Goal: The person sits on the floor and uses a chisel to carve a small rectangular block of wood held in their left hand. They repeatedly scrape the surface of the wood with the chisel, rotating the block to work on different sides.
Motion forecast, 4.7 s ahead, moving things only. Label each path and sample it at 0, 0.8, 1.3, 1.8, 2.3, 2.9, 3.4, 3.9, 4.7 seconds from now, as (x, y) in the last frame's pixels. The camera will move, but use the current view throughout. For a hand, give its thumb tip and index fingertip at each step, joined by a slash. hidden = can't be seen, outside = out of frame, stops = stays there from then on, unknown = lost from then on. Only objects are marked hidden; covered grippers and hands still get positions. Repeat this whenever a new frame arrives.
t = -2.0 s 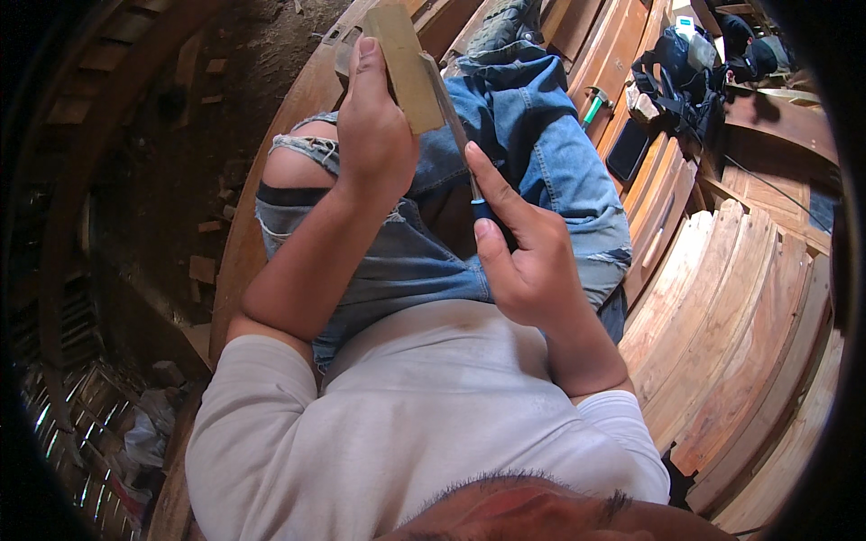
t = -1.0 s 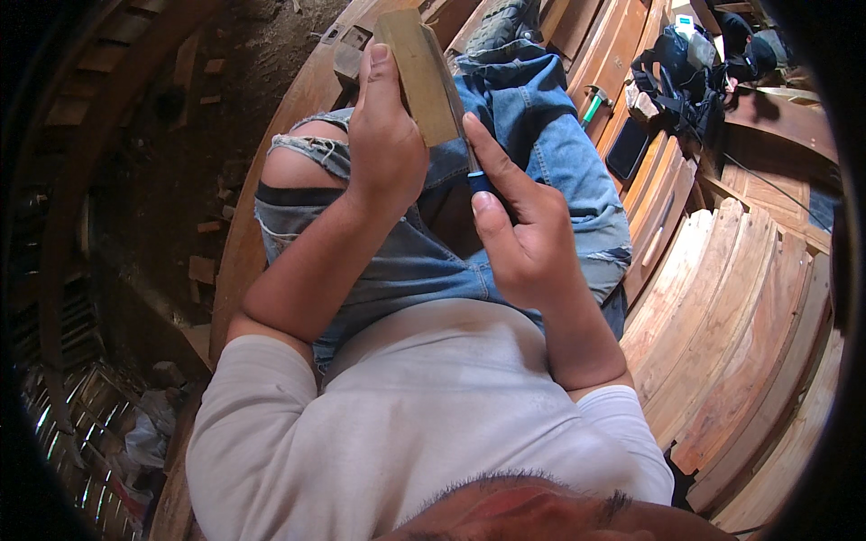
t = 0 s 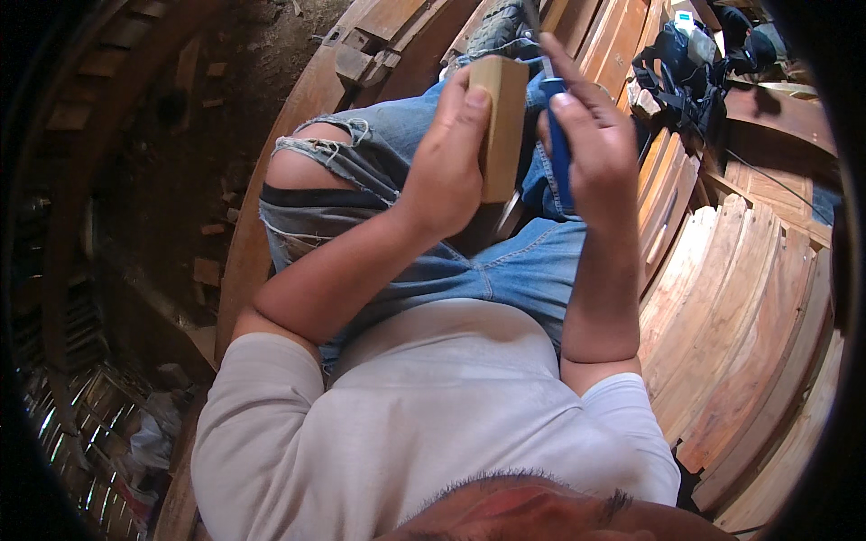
small rectangular wooden block: (499, 128) (425, 85) (410, 83) (412, 83) (413, 81) (411, 79) (421, 78) (430, 81) (435, 91)
blue-handled chisel: (551, 78) (496, 214) (478, 200) (472, 168) (476, 165) (465, 161) (751, 173) (570, 176) (496, 202)
left hand: (462, 81)/(499, 71) (391, 52)/(456, 46) (374, 56)/(427, 43) (374, 56)/(428, 44) (376, 51)/(427, 37) (366, 52)/(426, 42) (391, 45)/(458, 43) (401, 45)/(469, 51) (388, 51)/(461, 51)
right hand: (567, 104)/(547, 52) (510, 260)/(500, 183) (493, 248)/(482, 170) (494, 212)/(476, 137) (502, 213)/(482, 139) (477, 211)/(469, 129) (749, 204)/(733, 159) (583, 193)/(579, 143) (524, 257)/(502, 177)

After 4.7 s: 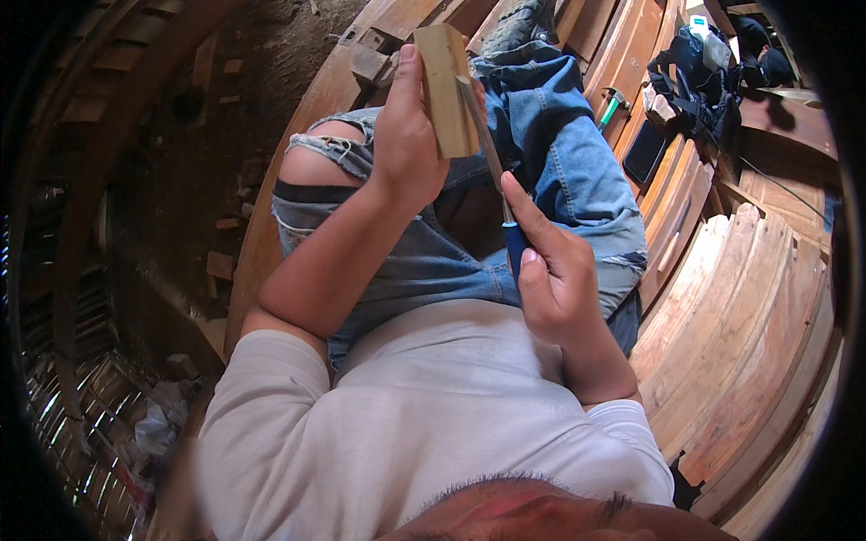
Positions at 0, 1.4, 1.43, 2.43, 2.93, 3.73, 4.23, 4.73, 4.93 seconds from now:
small rectangular wooden block: (447, 91) (446, 82) (446, 85) (469, 92) (461, 89) (432, 82) (484, 117) (509, 137) (510, 138)
blue-handled chisel: (505, 203) (511, 174) (509, 176) (508, 193) (500, 200) (645, 166) (673, 257) (652, 267) (652, 267)
left hand: (399, 51)/(472, 51) (415, 51)/(468, 64) (416, 52)/(469, 66) (465, 72)/(482, 63) (480, 81)/(455, 47) (431, 60)/(442, 59) (498, 121)/(488, 85) (517, 135)/(532, 114) (514, 136)/(535, 119)
right hand: (532, 259)/(512, 178) (507, 216)/(504, 154) (508, 217)/(504, 156) (516, 232)/(514, 167) (503, 232)/(502, 164) (603, 186)/(626, 142) (658, 262)/(662, 263) (667, 252)/(674, 257) (664, 250)/(673, 246)

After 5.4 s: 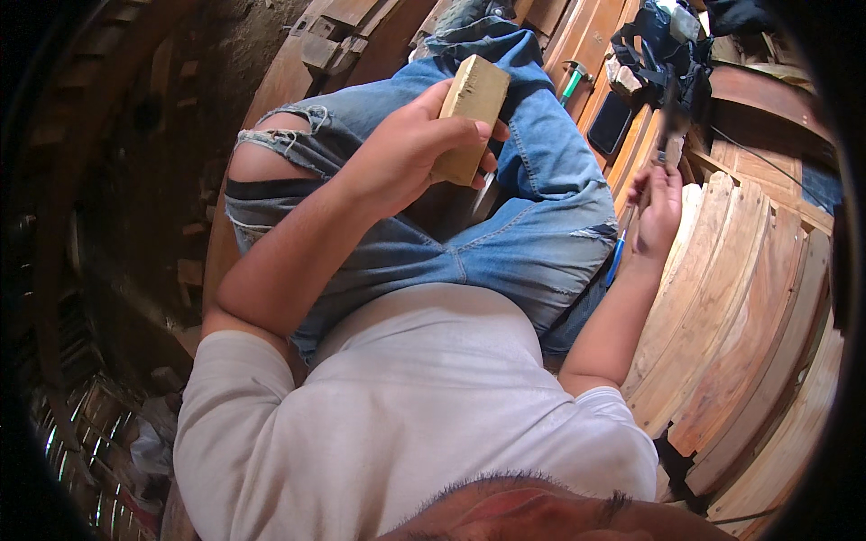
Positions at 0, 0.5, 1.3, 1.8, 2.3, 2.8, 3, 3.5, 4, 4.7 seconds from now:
small rectangular wooden block: (470, 119) (483, 131) (491, 140) (496, 133) (495, 132) (487, 138) (492, 143) (469, 133) (483, 139) (484, 139)
wooden-handled knife: (663, 151) (524, 153) (524, 160) (534, 159) (531, 159) (529, 160) (518, 168) (565, 159) (514, 147) (500, 162)
left hand: (491, 125)/(495, 97) (508, 138)/(505, 104) (508, 145)/(499, 92) (489, 129)/(498, 76) (499, 139)/(498, 74) (506, 163)/(503, 92) (507, 174)/(509, 91) (474, 110)/(498, 104) (463, 99)/(488, 113) (468, 95)/(492, 108)
right hand: (660, 168)/(651, 159) (543, 175)/(550, 170) (531, 177)/(554, 198) (544, 177)/(559, 204) (529, 168)/(540, 159) (518, 173)/(528, 167) (519, 178)/(510, 184) (585, 142)/(547, 148) (522, 150)/(508, 161) (520, 159)/(514, 166)

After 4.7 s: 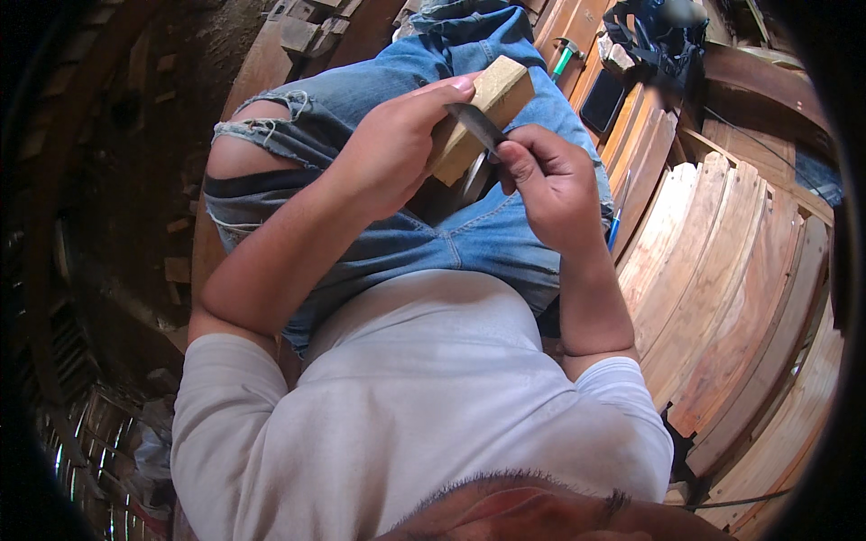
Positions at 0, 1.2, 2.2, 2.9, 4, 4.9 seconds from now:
small rectangular wooden block: (478, 119) (469, 126) (466, 127) (463, 127) (458, 115) (461, 123)
wooden-handled knife: (499, 145) (504, 133) (497, 135) (485, 149) (483, 141) (482, 152)
left hand: (461, 72)/(485, 86) (456, 83)/(485, 94) (455, 90)/(480, 81) (460, 84)/(478, 78) (445, 75)/(468, 74) (449, 78)/(475, 77)
right hand: (516, 139)/(509, 147) (515, 134)/(498, 145) (507, 142)/(495, 149) (497, 149)/(492, 165) (499, 142)/(494, 161) (493, 157)/(492, 171)

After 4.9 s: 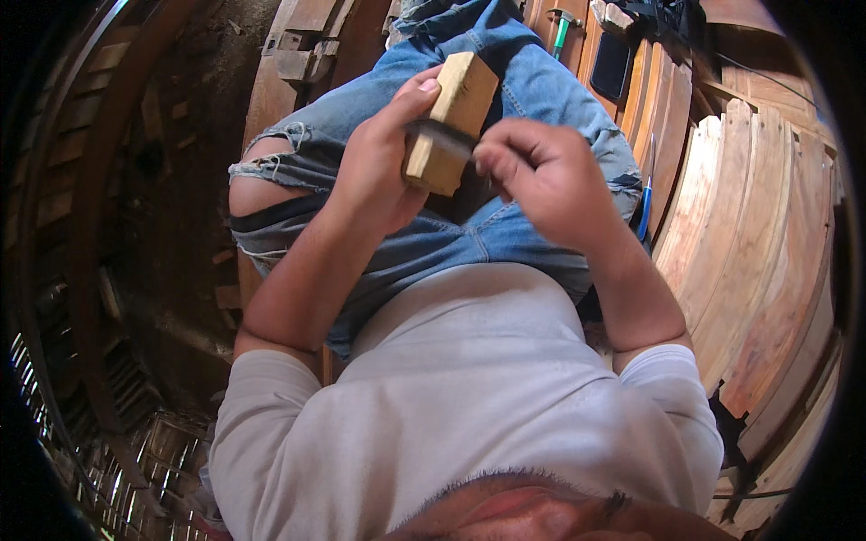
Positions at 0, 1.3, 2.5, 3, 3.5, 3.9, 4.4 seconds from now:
small rectangular wooden block: (449, 123) (455, 125) (429, 104) (430, 113) (423, 109) (430, 102) (415, 94)
wooden-handled knife: (474, 149) (494, 127) (445, 130) (443, 99) (440, 71) (466, 43) (638, 83)
left hand: (423, 83)/(454, 75) (429, 90)/(456, 73) (396, 62)/(455, 76) (402, 69)/(451, 87) (400, 72)/(447, 84) (402, 67)/(453, 78) (392, 63)/(437, 62)
right hand: (484, 151)/(488, 165) (497, 145)/(498, 150) (504, 139)/(469, 108) (507, 113)/(467, 81) (493, 94)/(460, 56) (510, 78)/(494, 43) (636, 93)/(635, 93)

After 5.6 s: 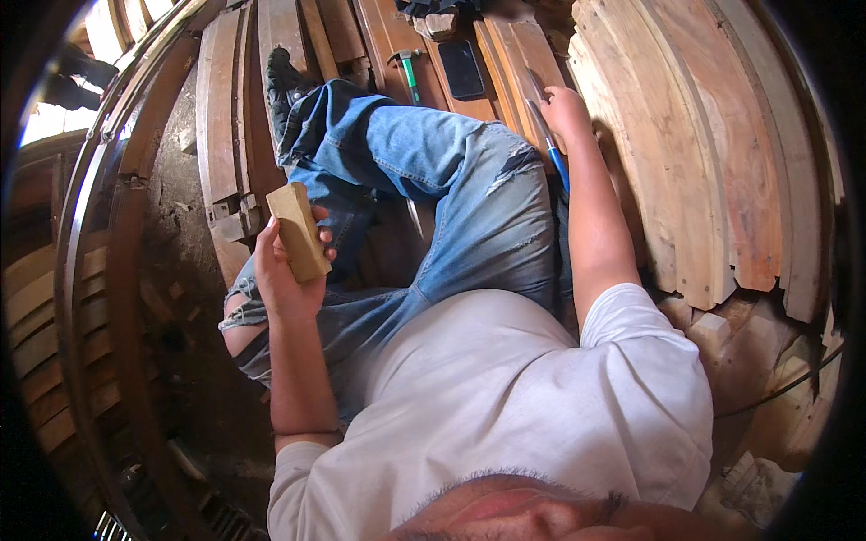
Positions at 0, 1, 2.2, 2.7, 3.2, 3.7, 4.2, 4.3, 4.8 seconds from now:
small rectangular wooden block: (299, 233) (308, 228) (268, 227) (260, 232) (266, 238) stops
blue-handled chisel: (551, 146) (553, 125) (353, 267) (340, 282) (350, 291) (354, 289) (342, 290) stops
wooden-handled knife: (541, 92) hidden (397, 172) stops
left hand: (272, 219)/(299, 193) (288, 224)/(313, 194) (271, 228)/(246, 196) (265, 231)/(229, 203) (265, 242)/(248, 209) (263, 246)/(248, 209) (264, 237)/(224, 210) (266, 236)/(225, 210) (266, 243)/(238, 210)
right hand: (545, 99)/(549, 88) (549, 132)/(560, 126) (378, 282)/(354, 249) (366, 296)/(345, 271) (363, 308)/(371, 323) (364, 314)/(373, 319) (359, 306)/(370, 324) stops

